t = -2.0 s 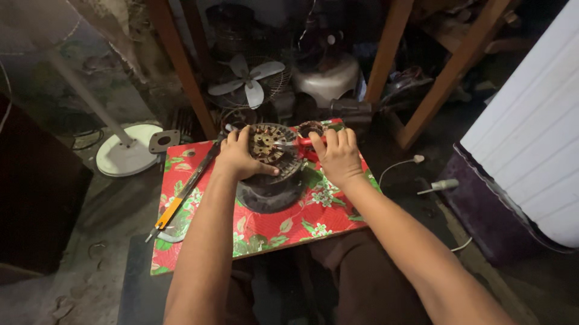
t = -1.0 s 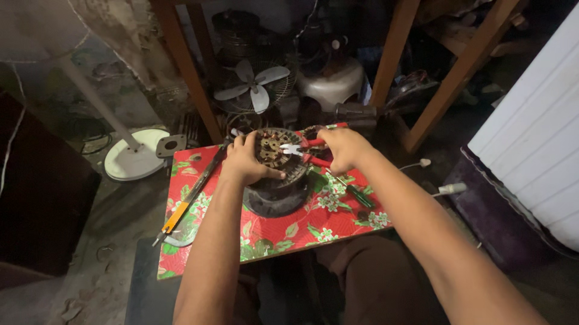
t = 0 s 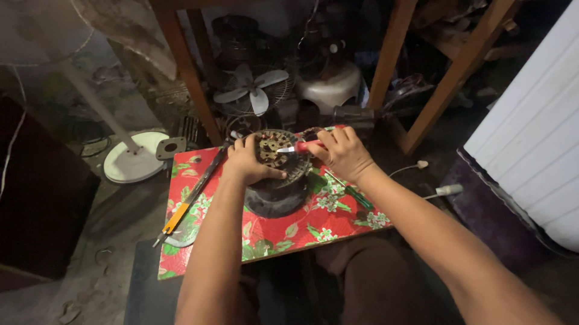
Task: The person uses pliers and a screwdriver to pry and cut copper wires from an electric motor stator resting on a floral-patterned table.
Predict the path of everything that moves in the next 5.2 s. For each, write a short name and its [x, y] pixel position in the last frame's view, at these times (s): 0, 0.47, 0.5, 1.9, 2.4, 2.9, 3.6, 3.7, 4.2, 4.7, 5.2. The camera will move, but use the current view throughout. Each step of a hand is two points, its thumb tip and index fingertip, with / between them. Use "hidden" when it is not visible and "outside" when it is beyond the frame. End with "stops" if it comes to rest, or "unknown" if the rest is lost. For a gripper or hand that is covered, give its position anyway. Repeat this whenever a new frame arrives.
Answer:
right hand: [322, 150]/[310, 142] [328, 160]/[323, 153] [329, 160]/[323, 154] [323, 165]/[319, 160] [324, 166]/[320, 162] [322, 167]/[322, 164] [324, 159]/[319, 157] [324, 163]/[322, 163] [324, 167]/[318, 171] [323, 177]/[321, 166] [328, 171]/[323, 161]

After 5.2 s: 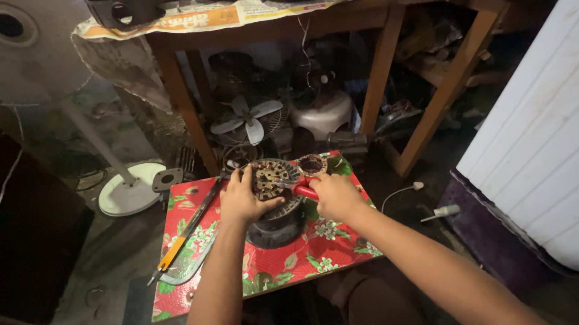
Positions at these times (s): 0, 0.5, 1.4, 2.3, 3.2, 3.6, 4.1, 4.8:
red-handled pliers: [301, 187] [304, 182] [306, 182] [305, 194] [314, 172] [352, 197] [355, 202] [346, 203]
right hand: [324, 201]/[318, 191] [322, 194]/[319, 198] [329, 203]/[312, 206] [327, 205]/[301, 207] [330, 194]/[318, 174] [362, 208]/[357, 209] [367, 216]/[360, 210] [350, 228]/[353, 209]

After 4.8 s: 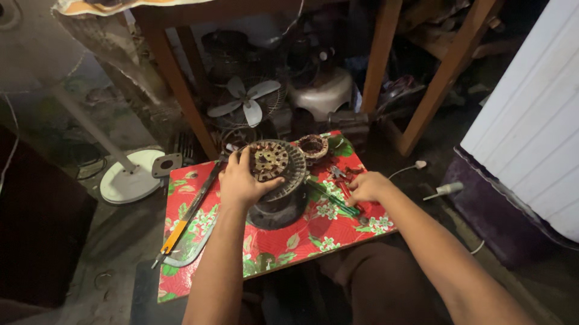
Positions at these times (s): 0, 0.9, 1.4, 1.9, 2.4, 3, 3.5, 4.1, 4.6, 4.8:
left hand: [281, 183]/[246, 145] [281, 184]/[246, 148] [276, 179]/[255, 147] [274, 179]/[259, 151] [268, 169]/[258, 152] [270, 170]/[260, 154] [270, 170]/[259, 155] [269, 171]/[255, 158] [269, 171]/[256, 152] [265, 172]/[258, 152]
right hand: [349, 206]/[351, 188] [296, 161]/[294, 153] [274, 168]/[271, 165] [274, 168]/[271, 166] [276, 165]/[272, 164] [276, 170]/[272, 169] [274, 170]/[271, 169] [271, 168]/[270, 166] stops

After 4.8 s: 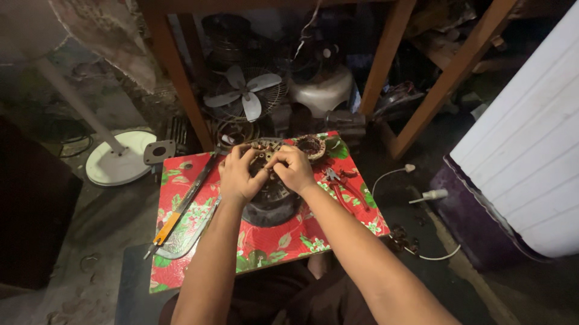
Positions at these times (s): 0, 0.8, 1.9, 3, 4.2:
green-handled screwdriver: [337, 208] [337, 208] [337, 208] [286, 172] [290, 168]
right hand: [276, 165]/[270, 165] [277, 166]/[271, 164] [317, 163]/[316, 164] [283, 173]/[295, 178] [294, 174]/[298, 167]

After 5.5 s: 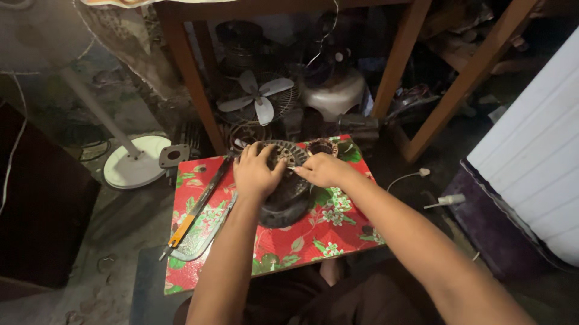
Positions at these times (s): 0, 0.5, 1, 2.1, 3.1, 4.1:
red-handled pliers: [359, 205] [359, 205] [359, 205] [359, 205] [359, 205] [352, 188]
green-handled screwdriver: [297, 168] [294, 169] [297, 170] [294, 172] [334, 177] [339, 204]
left hand: [284, 160]/[270, 145] [287, 166]/[271, 145] [291, 171]/[271, 145] [284, 162]/[274, 147] stops
right hand: [295, 171]/[307, 176] [294, 172]/[305, 180] [296, 172]/[306, 179] [297, 173]/[306, 179] [337, 187]/[336, 180] [354, 197]/[353, 198]

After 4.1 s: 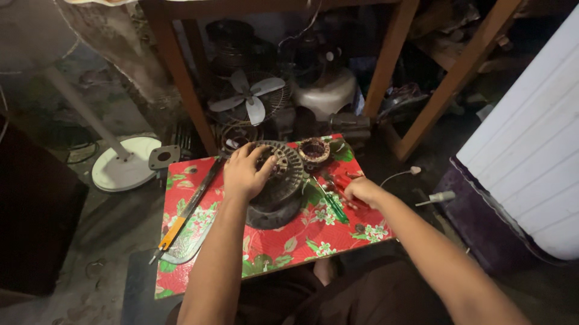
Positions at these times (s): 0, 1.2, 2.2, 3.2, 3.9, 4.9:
red-handled pliers: [344, 188] [302, 159] [300, 162] [297, 161] [299, 168] [302, 174]
right hand: [347, 197]/[345, 198] [317, 167]/[309, 152] [322, 176]/[313, 165] [313, 165]/[311, 160] [322, 186]/[313, 182] [318, 186]/[303, 175]

